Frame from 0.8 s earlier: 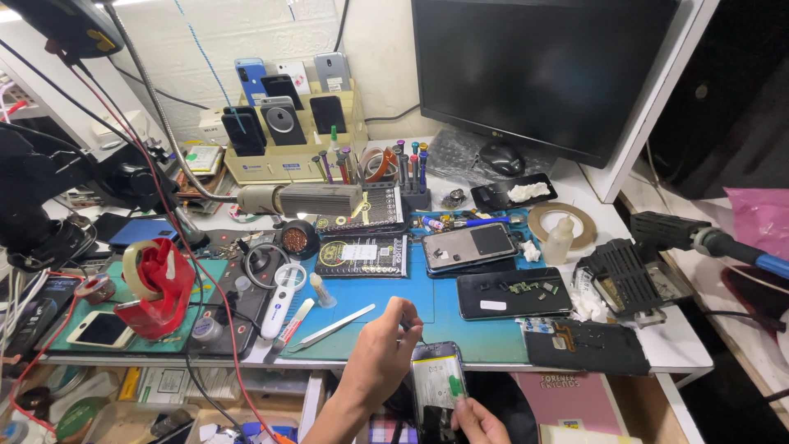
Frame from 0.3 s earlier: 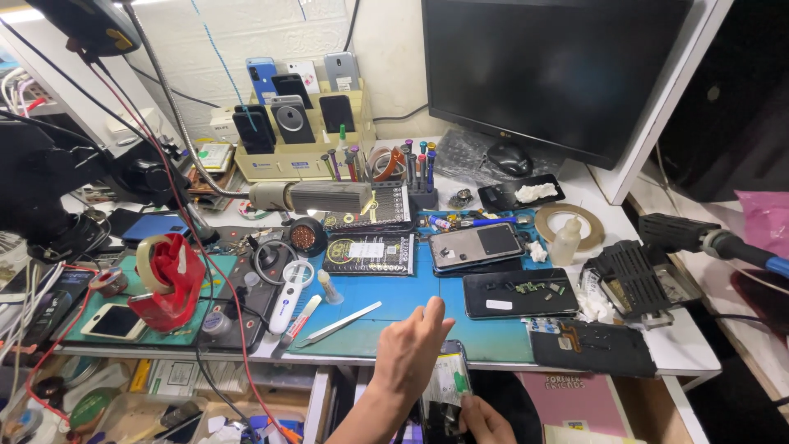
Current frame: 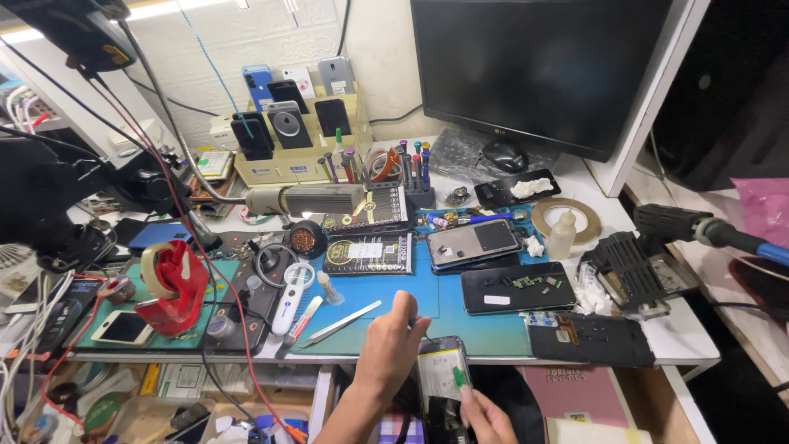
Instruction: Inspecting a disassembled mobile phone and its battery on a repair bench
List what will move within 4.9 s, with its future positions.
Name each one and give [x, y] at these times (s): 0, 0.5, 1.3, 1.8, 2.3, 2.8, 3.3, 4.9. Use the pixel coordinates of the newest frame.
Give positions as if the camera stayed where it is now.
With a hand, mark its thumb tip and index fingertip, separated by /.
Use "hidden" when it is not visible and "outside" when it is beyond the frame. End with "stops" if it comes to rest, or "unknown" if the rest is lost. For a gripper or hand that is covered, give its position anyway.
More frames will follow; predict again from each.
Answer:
left hand: [428, 322]/[410, 320] [436, 332]/[439, 317] [431, 310]/[413, 319] [437, 311]/[422, 317] [446, 318]/[418, 321] [434, 318]/[437, 294] [441, 316]/[416, 315] [431, 328]/[431, 301]
right hand: [465, 383]/[471, 420] [461, 379]/[470, 412] [454, 385]/[469, 408] [453, 386]/[469, 411] [453, 385]/[449, 411] [454, 382]/[453, 412] [453, 390]/[444, 402] [461, 386]/[463, 421]

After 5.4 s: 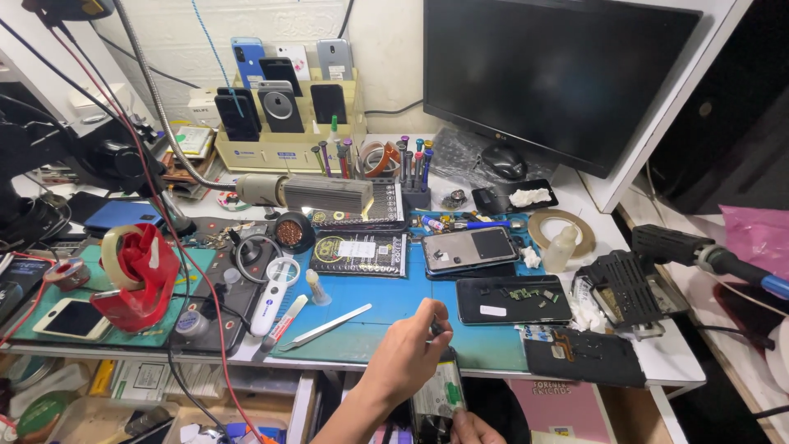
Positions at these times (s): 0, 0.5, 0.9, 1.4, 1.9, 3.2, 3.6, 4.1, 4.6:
left hand: [445, 335]/[441, 324] [433, 350]/[473, 330] [467, 309]/[453, 315] [461, 309]/[447, 318] [468, 316]/[464, 312] [452, 335]/[467, 302] [450, 331]/[460, 302] [417, 346]/[418, 320] [410, 353]/[412, 334]

